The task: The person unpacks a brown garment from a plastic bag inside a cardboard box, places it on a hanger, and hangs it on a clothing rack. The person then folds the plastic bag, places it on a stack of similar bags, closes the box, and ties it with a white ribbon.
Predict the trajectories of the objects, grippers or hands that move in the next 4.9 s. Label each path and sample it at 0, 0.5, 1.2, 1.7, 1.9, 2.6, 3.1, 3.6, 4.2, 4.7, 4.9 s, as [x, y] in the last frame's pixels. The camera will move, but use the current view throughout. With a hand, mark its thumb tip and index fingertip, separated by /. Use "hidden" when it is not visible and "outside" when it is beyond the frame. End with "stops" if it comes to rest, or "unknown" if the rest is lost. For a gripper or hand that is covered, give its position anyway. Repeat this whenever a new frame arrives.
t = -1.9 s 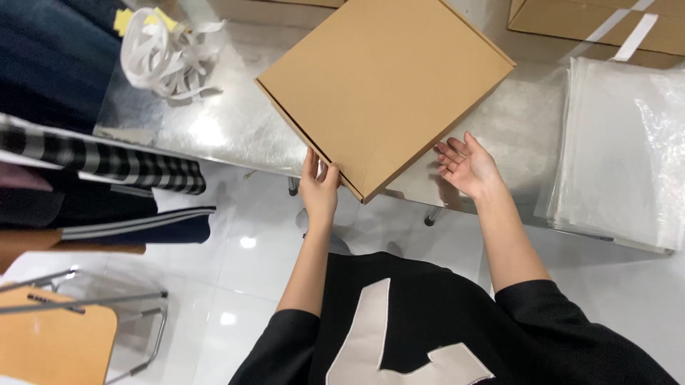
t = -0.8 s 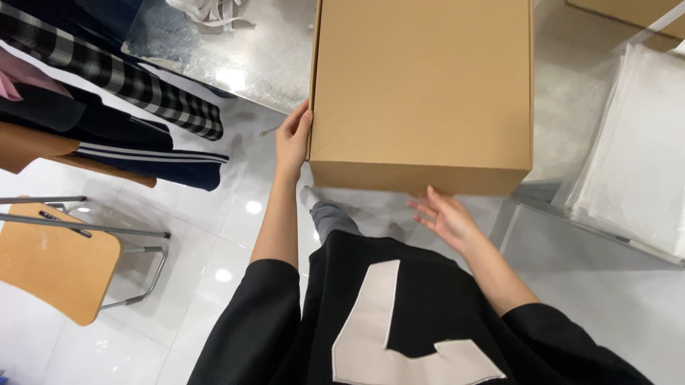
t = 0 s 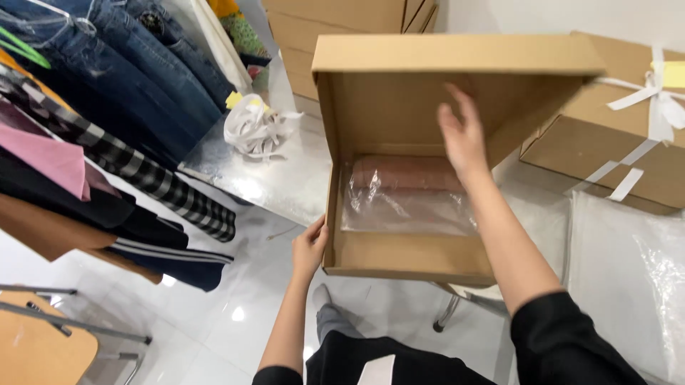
brown cardboard box with hinged lid: [428, 166] [414, 157] [409, 186] stops
clear plastic zip bag: [407, 198] [407, 198] [403, 197] [409, 186] [411, 175] [412, 178] [404, 269] [397, 271] [391, 271] [399, 275] [398, 276]
left hand: [327, 228]/[326, 215] [323, 229]/[324, 209] [339, 208]/[356, 183] [338, 193]/[347, 182] [337, 181]/[342, 164] [323, 165]/[322, 152] [326, 267]/[306, 249] [406, 376]/[410, 365] outside [345, 351]/[339, 359] [307, 346]/[304, 353]
right hand: [442, 104]/[451, 86] [405, 129]/[417, 111] [464, 233]/[467, 214] [476, 193]/[480, 194] [484, 172]/[491, 173] [513, 161]/[508, 154] [502, 320]/[505, 305] [472, 378]/[466, 373] [461, 376]/[457, 383] [479, 372]/[476, 380] [485, 368]/[482, 376]

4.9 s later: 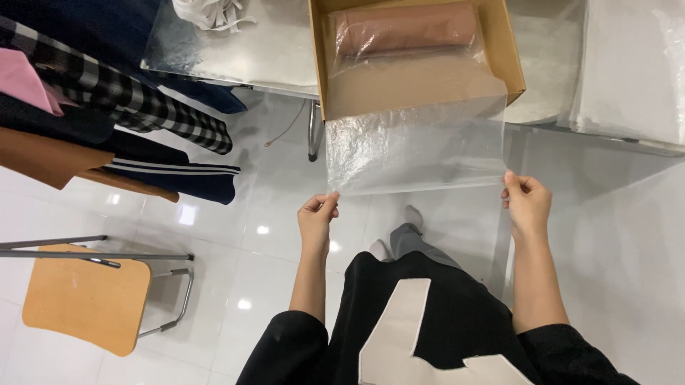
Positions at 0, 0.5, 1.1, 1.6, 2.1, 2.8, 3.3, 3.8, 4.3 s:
clear plastic zip bag: [413, 105] [422, 113] [430, 113] [429, 115] [430, 114] [432, 120] [428, 107] [453, 99] [449, 92]
left hand: [337, 195]/[336, 202] [348, 190]/[345, 192] [489, 192]/[500, 177] [490, 182]/[485, 178] [497, 184]/[493, 181] [392, 184]/[404, 178] [358, 149]/[361, 156] [371, 105]/[397, 114] [363, 107]/[406, 65]
right hand: [508, 173]/[504, 181] [536, 172]/[533, 184] [547, 171]/[547, 186] [522, 173]/[517, 170] [508, 178]/[511, 171] [516, 190]/[526, 174] [550, 143]/[556, 132] [558, 103]/[575, 93] [468, 131]/[461, 123]

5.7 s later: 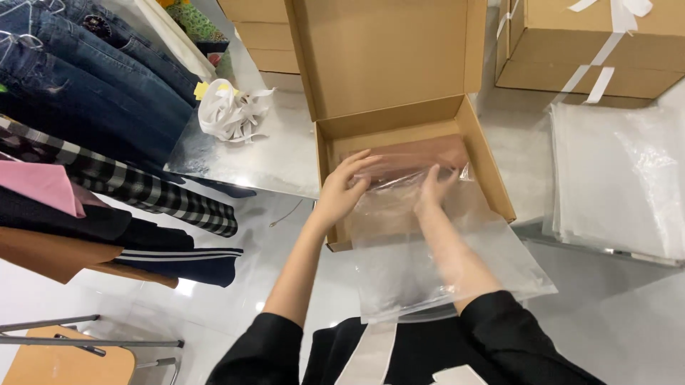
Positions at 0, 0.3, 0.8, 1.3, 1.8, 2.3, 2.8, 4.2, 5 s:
clear plastic zip bag: [433, 235] [438, 236] [435, 216] [453, 174] [477, 146] [460, 146] [381, 117] [362, 159] [362, 159]
brown shirt: [409, 163] [402, 161] [397, 150] [410, 108] [399, 107] [395, 114] [422, 98] [406, 136] [299, 304]
left hand: [367, 182]/[381, 158] [371, 203]/[359, 178] [375, 202]/[348, 172] [368, 155]/[322, 147] [379, 85]/[377, 78] [330, 105]/[338, 102] [252, 144]/[260, 142] [338, 201]/[292, 157] [283, 370]/[270, 319]
right hand: [436, 162]/[457, 169] [422, 156]/[431, 172] [407, 133]/[415, 144] [423, 82]/[431, 91] [397, 80]/[396, 77] [409, 105]/[409, 94] [448, 57]/[442, 68] [455, 98]/[439, 106] [312, 290]/[318, 260]

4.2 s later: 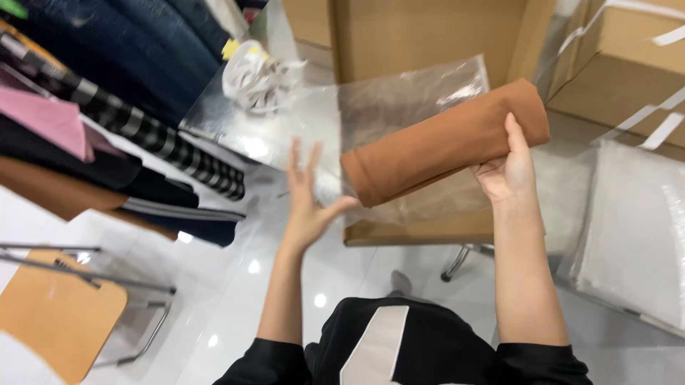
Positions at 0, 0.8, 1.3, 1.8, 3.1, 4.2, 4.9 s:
brown shirt: [444, 142] [305, 288] [344, 333] [491, 366] outside outside [186, 306]
left hand: [358, 200]/[318, 142] [269, 358]/[264, 302] [313, 324]/[301, 301] [514, 341]/[500, 340] [478, 374]/[481, 375] outside [184, 311]/[196, 278]
right hand: [511, 111]/[488, 115] [312, 284]/[324, 252] [343, 311]/[362, 278] [521, 373]/[513, 369] [430, 369]/outside outside [190, 283]/[208, 278]

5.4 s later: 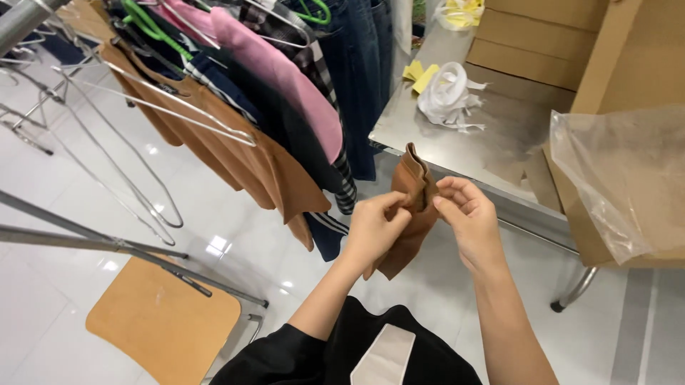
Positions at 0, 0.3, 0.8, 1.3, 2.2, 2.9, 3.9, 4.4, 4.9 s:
brown shirt: [409, 209] [377, 189] [360, 213] [262, 253] [232, 266] [262, 255] [504, 285] [534, 316] [494, 266]
silver wire hanger: [182, 102] [182, 102] [182, 102] [182, 102] [141, 102] [148, 87] [491, 171] [570, 203] [593, 197]
left hand: [403, 211]/[410, 207] [310, 194]/[322, 190] [287, 197]/[288, 198] [238, 223]/[235, 220] [218, 227]/[221, 241] [253, 218]/[254, 218] [518, 231]/[510, 233] [553, 266]/[538, 259] [508, 240]/[499, 240]
right hand: [437, 199]/[440, 184] [436, 144]/[442, 126] [375, 152]/[371, 137] [234, 174]/[222, 162] [151, 129]/[134, 100] [203, 126]/[191, 118] [573, 264]/[558, 230] [661, 212]/[624, 199] [673, 203]/[647, 200]

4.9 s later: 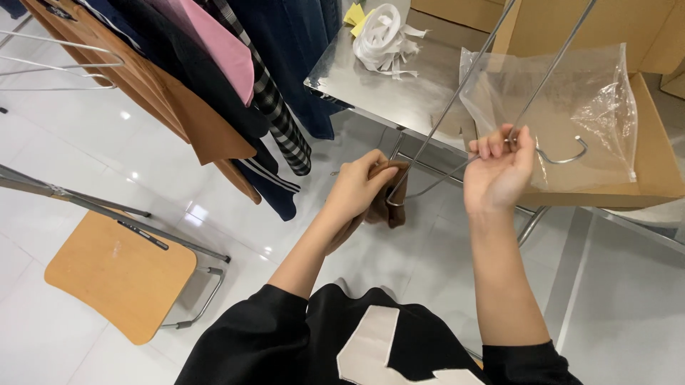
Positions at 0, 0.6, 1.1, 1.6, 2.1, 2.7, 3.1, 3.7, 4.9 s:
brown shirt: [380, 198] [362, 203] [360, 210] [357, 204] [346, 218] [322, 216] [309, 208] [286, 208] [72, 76]
silver wire hanger: [482, 134] [420, 169] [403, 171] [393, 177] [340, 176] [313, 175] [290, 165] [249, 165] outside
left hand: [392, 172]/[387, 173] [349, 169]/[345, 171] [294, 176]/[297, 187] [289, 181]/[283, 183] [303, 183]/[296, 185] [269, 181]/[257, 182] [249, 168]/[232, 181] [227, 164]/[209, 175] [127, 118]/[121, 102]
right hand: [528, 130]/[507, 128] [450, 144]/[435, 167] [444, 149]/[432, 175] [411, 156]/[417, 179] [355, 158]/[348, 167] [397, 188]/[392, 184] [408, 179]/[411, 183] [373, 198]/[374, 202] [65, 53]/[48, 39]

